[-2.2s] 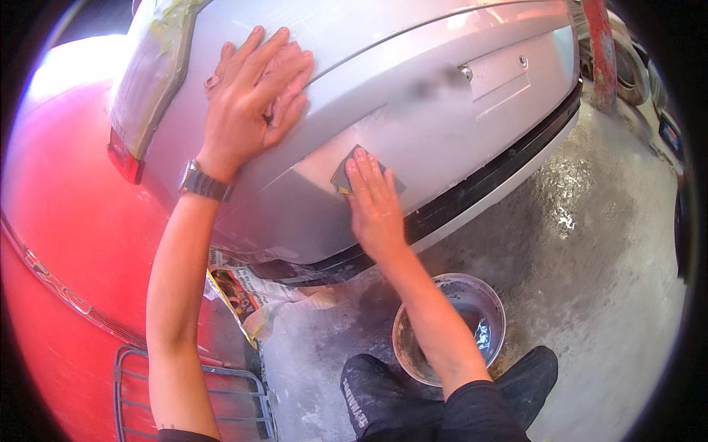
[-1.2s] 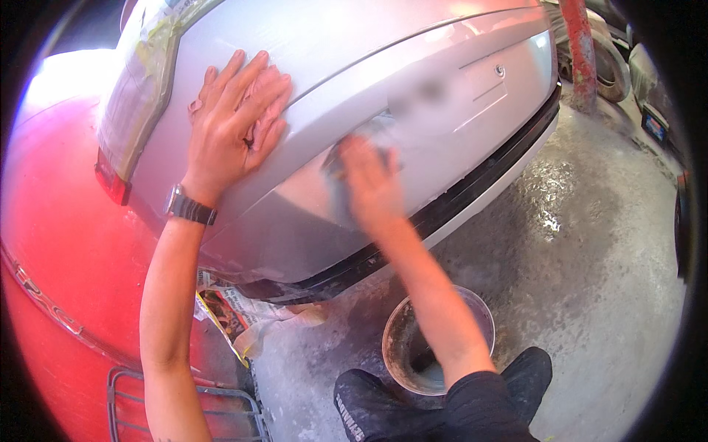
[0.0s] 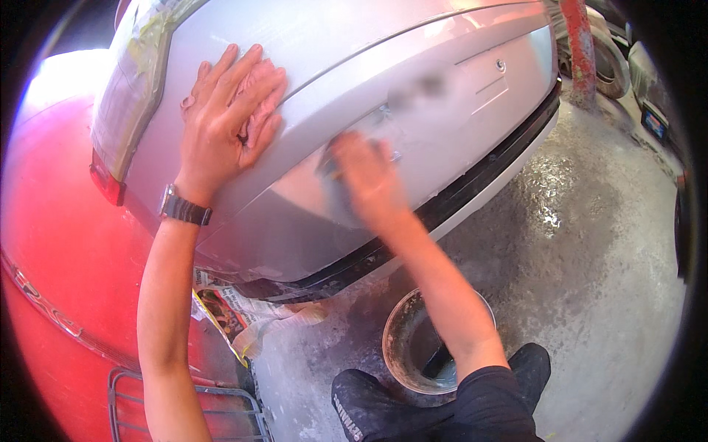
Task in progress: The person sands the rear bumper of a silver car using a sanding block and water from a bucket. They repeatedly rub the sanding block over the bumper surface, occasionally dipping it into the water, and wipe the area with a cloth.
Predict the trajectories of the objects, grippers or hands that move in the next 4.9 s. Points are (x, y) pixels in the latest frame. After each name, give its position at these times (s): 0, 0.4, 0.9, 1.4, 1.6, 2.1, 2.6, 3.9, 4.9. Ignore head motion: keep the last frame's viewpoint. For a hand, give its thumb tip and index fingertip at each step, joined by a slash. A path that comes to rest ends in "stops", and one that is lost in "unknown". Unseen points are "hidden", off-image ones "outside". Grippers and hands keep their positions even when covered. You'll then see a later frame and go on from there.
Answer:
dark gray and yellow sanding block: (352, 160) (382, 129) (354, 152) (349, 155) (375, 128) (335, 174) (377, 150) (394, 195) (372, 163)
right hand: (353, 168)/(345, 137) (365, 148)/(365, 116) (348, 168)/(339, 138) (335, 172)/(332, 142) (368, 143)/(366, 116) (334, 184)/(325, 150) (361, 155)/(359, 120) (384, 204)/(389, 176) (362, 179)/(362, 145)

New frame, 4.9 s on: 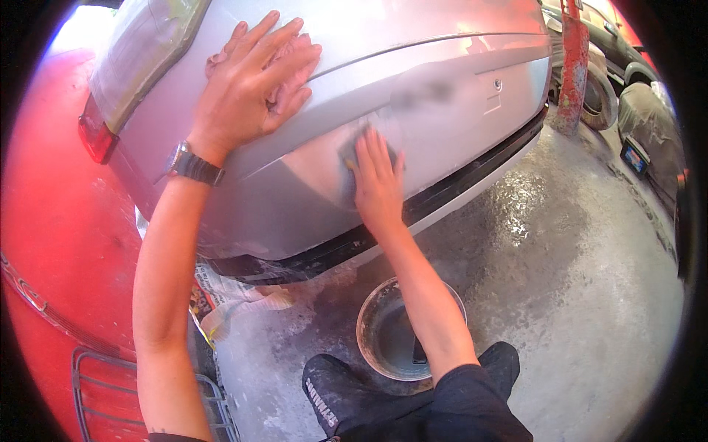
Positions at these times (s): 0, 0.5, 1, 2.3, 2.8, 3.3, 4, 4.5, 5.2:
dark gray and yellow sanding block: (368, 154) (370, 194) (382, 130) (366, 141) (365, 153) (369, 141) (370, 135) (391, 174) (383, 166)
right hand: (356, 168)/(362, 136) (359, 208)/(362, 181) (376, 146)/(377, 114) (357, 150)/(359, 120) (362, 167)/(355, 137) (358, 159)/(358, 127) (357, 151)/(363, 118) (376, 178)/(384, 150) (368, 176)/(374, 147)

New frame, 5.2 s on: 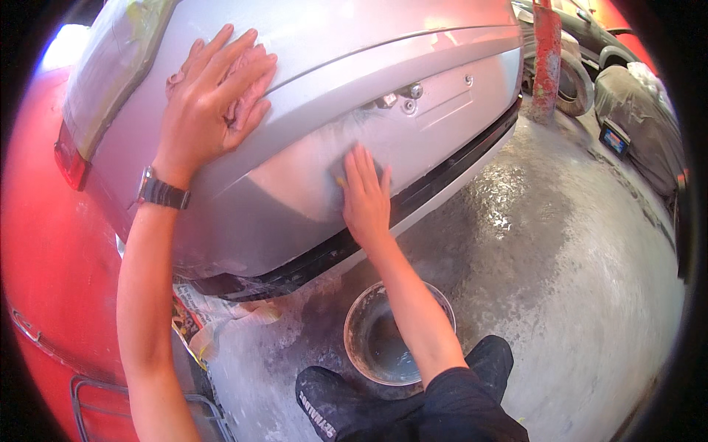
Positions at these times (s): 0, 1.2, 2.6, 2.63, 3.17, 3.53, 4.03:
dark gray and yellow sanding block: (358, 172) (362, 167) hidden hidden (381, 307) (326, 184) (360, 139)
pink cloth: (236, 86) (227, 90) (263, 86) (259, 85) (239, 89) stops
left hand: (257, 94)/(273, 61) (244, 101)/(261, 64) (277, 109)/(283, 65) (274, 107)/(279, 63) (267, 99)/(272, 62) (265, 94)/(279, 55) (262, 95)/(276, 57)
right hand: (344, 184)/(348, 154) (354, 179)/(353, 150) (394, 334)/(394, 332) (393, 335)/(393, 331) (384, 307)/(377, 301) (323, 192)/(319, 161) (338, 166)/(340, 135)

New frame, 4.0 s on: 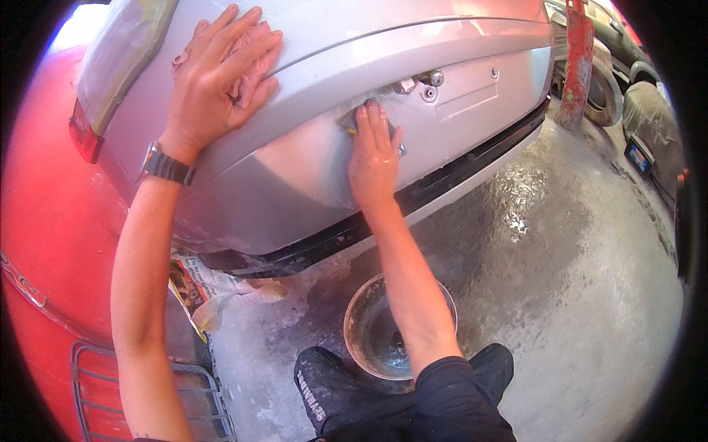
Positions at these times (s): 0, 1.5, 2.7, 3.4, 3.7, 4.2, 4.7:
dark gray and yellow sanding block: (368, 124) (327, 170) (405, 153) (356, 124) (353, 121) (317, 143) (346, 124)
right hand: (345, 150)/(348, 119) (323, 173)/(322, 141) (379, 155)/(392, 131) (338, 144)/(340, 111) (327, 130)/(332, 101) (312, 141)/(314, 114) (334, 134)/(338, 106)

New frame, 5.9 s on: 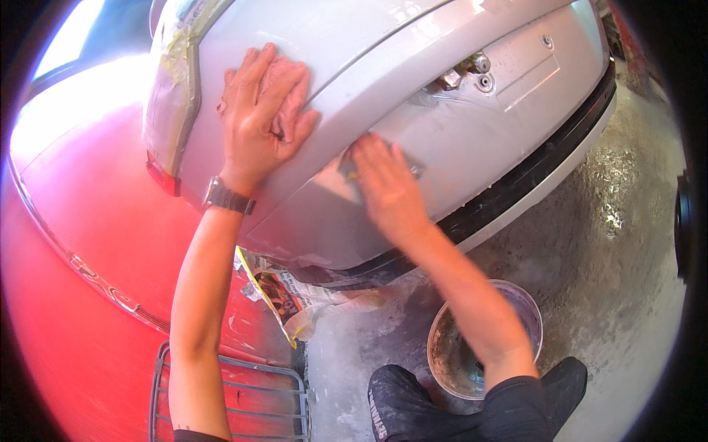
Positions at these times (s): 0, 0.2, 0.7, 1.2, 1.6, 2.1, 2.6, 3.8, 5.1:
dark gray and yellow sanding block: (376, 166) (354, 212) (370, 189) (373, 210) (403, 224) (375, 188) (416, 225) (410, 196) (402, 205)
pink cloth: (277, 97) (273, 109) (293, 113) (291, 116) (291, 112) (291, 133) (290, 132) (292, 103) (293, 112)
left hand: (308, 111)/(302, 71) (302, 112)/(297, 79) (323, 108)/(304, 102) (319, 105)/(298, 104) (311, 102)/(296, 94) (301, 100)/(284, 100) (299, 102)/(283, 101) (323, 96)/(304, 93) (322, 107)/(302, 99)
right hand: (364, 180)/(357, 146) (341, 226)/(335, 190) (370, 210)/(366, 180) (364, 215)/(360, 186) (388, 233)/(390, 204) (379, 209)/(380, 176) (419, 234)/(419, 207) (408, 205)/(406, 178) (398, 213)/(390, 184)

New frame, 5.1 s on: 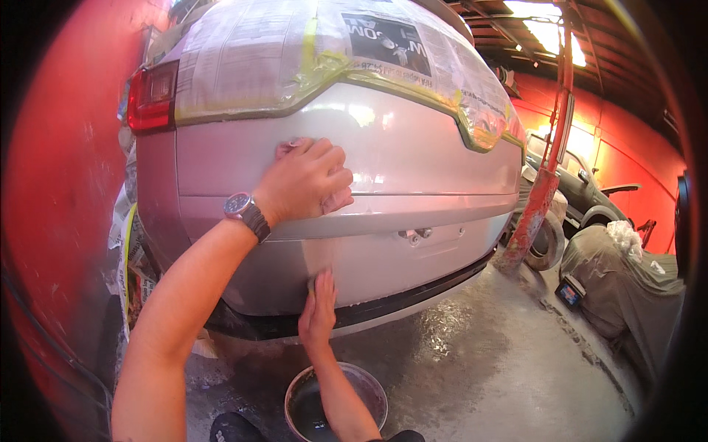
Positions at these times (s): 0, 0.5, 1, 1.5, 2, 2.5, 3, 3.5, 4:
dark gray and yellow sanding block: (319, 285) (327, 269) (336, 253) (312, 277) (330, 246) (321, 267) (334, 295) (325, 272) (315, 280)
left hand: (344, 198)/(339, 183) (342, 193)/(338, 182) (340, 192)/(336, 182) (338, 188)/(334, 179) (339, 186)/(335, 176) (335, 185)/(334, 172) stops

